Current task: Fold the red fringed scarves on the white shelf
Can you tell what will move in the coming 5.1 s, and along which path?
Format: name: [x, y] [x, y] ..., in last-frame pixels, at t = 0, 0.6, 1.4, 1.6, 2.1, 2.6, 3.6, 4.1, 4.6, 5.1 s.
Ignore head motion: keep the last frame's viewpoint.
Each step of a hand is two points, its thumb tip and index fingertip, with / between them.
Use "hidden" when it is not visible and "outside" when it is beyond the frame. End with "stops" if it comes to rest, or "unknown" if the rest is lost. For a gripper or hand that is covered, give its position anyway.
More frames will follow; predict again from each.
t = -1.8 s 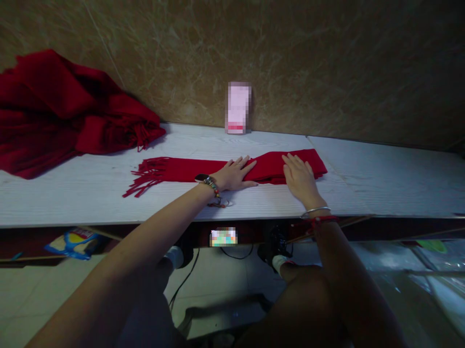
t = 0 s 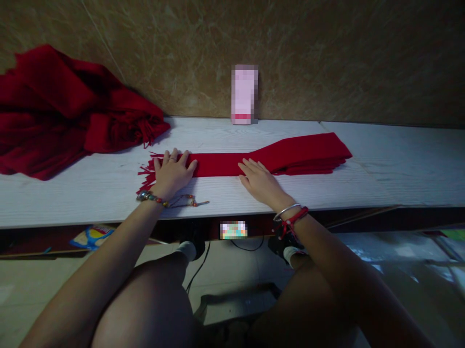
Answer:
left hand: [196, 160]/[188, 153] [215, 170]/[212, 158] [175, 164]/[181, 158] [178, 166]/[185, 161] [167, 167]/[167, 172] [162, 162]/[166, 161] [160, 161]/[165, 166] [162, 164]/[167, 165] [168, 170]/[174, 170] [165, 168]/[171, 165]
right hand: [241, 177]/[237, 164] [241, 176]/[237, 165] [235, 175]/[224, 164] [231, 178]/[224, 165] stops

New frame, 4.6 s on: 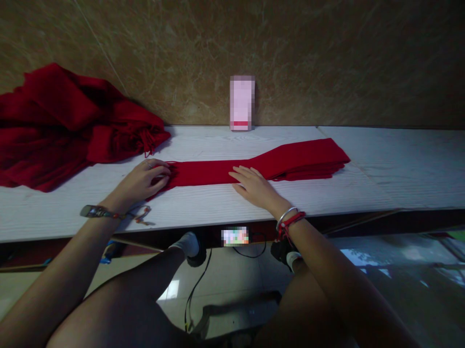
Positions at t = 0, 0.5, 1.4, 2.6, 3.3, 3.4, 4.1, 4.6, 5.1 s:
left hand: [169, 179]/[174, 178] [165, 177]/[171, 174] [167, 176]/[173, 177] [152, 175]/[157, 175] [161, 181]/[164, 178] [160, 182]/[161, 179] [178, 169]/[182, 160] [163, 165]/[171, 161] [151, 162]/[154, 162]
right hand: [233, 185]/[226, 174] [233, 184]/[227, 174] [231, 184]/[224, 172] [214, 188]/[209, 177] [215, 187]/[209, 177] [215, 187]/[209, 177] [215, 187]/[209, 177] [216, 187]/[210, 177] [212, 185]/[205, 174]

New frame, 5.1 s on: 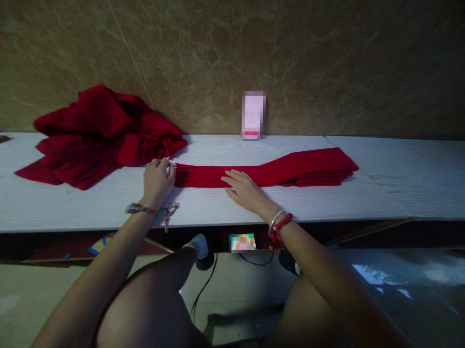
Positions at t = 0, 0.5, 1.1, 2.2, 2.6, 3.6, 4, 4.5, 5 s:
red fringed scarf folded into a narrow strip: [264, 175] [264, 175] [263, 173] [264, 174] [262, 172] [261, 171] [262, 171] [265, 163] [320, 170]
left hand: [171, 166]/[173, 167] [191, 174]/[194, 168] [244, 173]/[246, 168] [250, 175]/[250, 177] [248, 171]/[248, 168] [242, 168]/[243, 168] [242, 169]/[244, 166] [255, 144]/[257, 141] [339, 160]/[332, 134]
right hand: [226, 188]/[218, 178] [220, 194]/[216, 181] [268, 192]/[258, 189] [281, 183]/[269, 179] [265, 181]/[256, 180] [250, 183]/[247, 184] [248, 182]/[245, 184] [266, 159]/[254, 155] [362, 154]/[347, 143]

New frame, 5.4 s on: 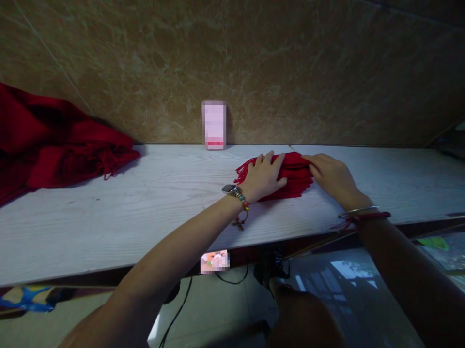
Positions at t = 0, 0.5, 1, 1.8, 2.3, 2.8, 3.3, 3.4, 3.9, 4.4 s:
red fringed scarf folded into a narrow strip: [282, 178] [283, 174] [281, 176] [279, 176] [277, 175] [274, 175] [275, 179] [279, 178] [251, 182] [223, 187]
left hand: [285, 179]/[281, 154] [270, 174]/[285, 148] [262, 184]/[271, 166] [260, 161]/[262, 162] [251, 170]/[259, 164] [243, 177]/[240, 179] [283, 176]/[279, 163] [282, 177]/[279, 164] [246, 183]/[249, 171] [190, 188]/[200, 180]
right hand: [310, 163]/[297, 157] [323, 141]/[307, 136] [316, 177]/[306, 168] [316, 170]/[308, 162] [315, 179]/[301, 167] [312, 178]/[298, 170] [313, 183]/[297, 175] [313, 178]/[297, 171] [268, 175]/[263, 164] [250, 178]/[246, 162]

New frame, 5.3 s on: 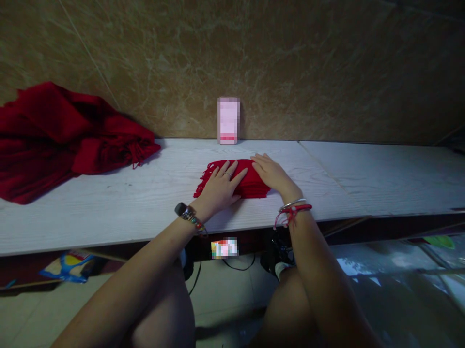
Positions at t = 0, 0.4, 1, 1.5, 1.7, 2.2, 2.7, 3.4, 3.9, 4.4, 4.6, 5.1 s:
red fringed scarf folded into a narrow strip: [238, 179] [242, 178] [239, 172] [228, 165] [226, 164] [225, 163] [225, 164] [231, 169] [226, 164] [224, 167] [228, 172] [231, 173]
left hand: [238, 194]/[245, 170] [233, 194]/[241, 172] [229, 186]/[226, 160] [222, 168]/[210, 160] [219, 168]/[208, 160] [218, 167]/[206, 160] [218, 169]/[207, 159] [220, 186]/[218, 157] [215, 171]/[209, 152] [213, 165]/[207, 152] [216, 165]/[214, 156] [224, 180]/[214, 147]
right hand: [254, 163]/[246, 156] [272, 170]/[263, 162] [278, 194]/[269, 189] [242, 190]/[244, 185] [244, 186]/[244, 181] [251, 187]/[243, 176] [247, 174]/[244, 174] [248, 171]/[247, 180] [236, 180]/[242, 173] [255, 180]/[246, 165] [259, 177]/[250, 165] [251, 180]/[247, 165]

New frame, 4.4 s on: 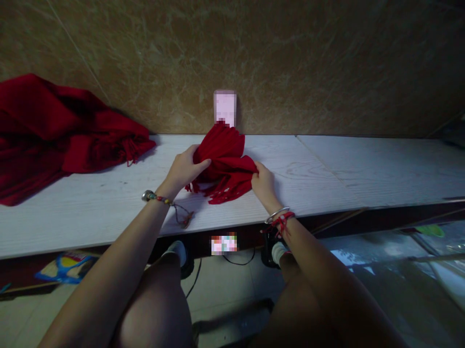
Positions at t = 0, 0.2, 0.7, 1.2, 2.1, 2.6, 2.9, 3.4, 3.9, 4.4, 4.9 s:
red fringed scarf folded into a narrow strip: [222, 162] [226, 167] [229, 169] [227, 169] [211, 168] [206, 174] [214, 175] [207, 176] [180, 182] [177, 188] [179, 188]
left hand: [211, 160]/[205, 147] [214, 161]/[212, 151] [223, 176]/[212, 142] [213, 162]/[211, 151] [187, 179]/[195, 163] [178, 190]/[182, 169] [207, 179]/[204, 149] [193, 176]/[204, 156] [118, 183]/[132, 159] [123, 194]/[131, 173] [112, 193]/[121, 173]
right hand: [254, 175]/[245, 160] [258, 172]/[249, 160] [250, 176]/[246, 160] [263, 173]/[254, 156] [270, 181]/[254, 177] [279, 199]/[259, 195] [273, 183]/[254, 175] [241, 198]/[235, 184] [271, 191]/[261, 181] [282, 188]/[268, 179] [251, 200]/[240, 190]

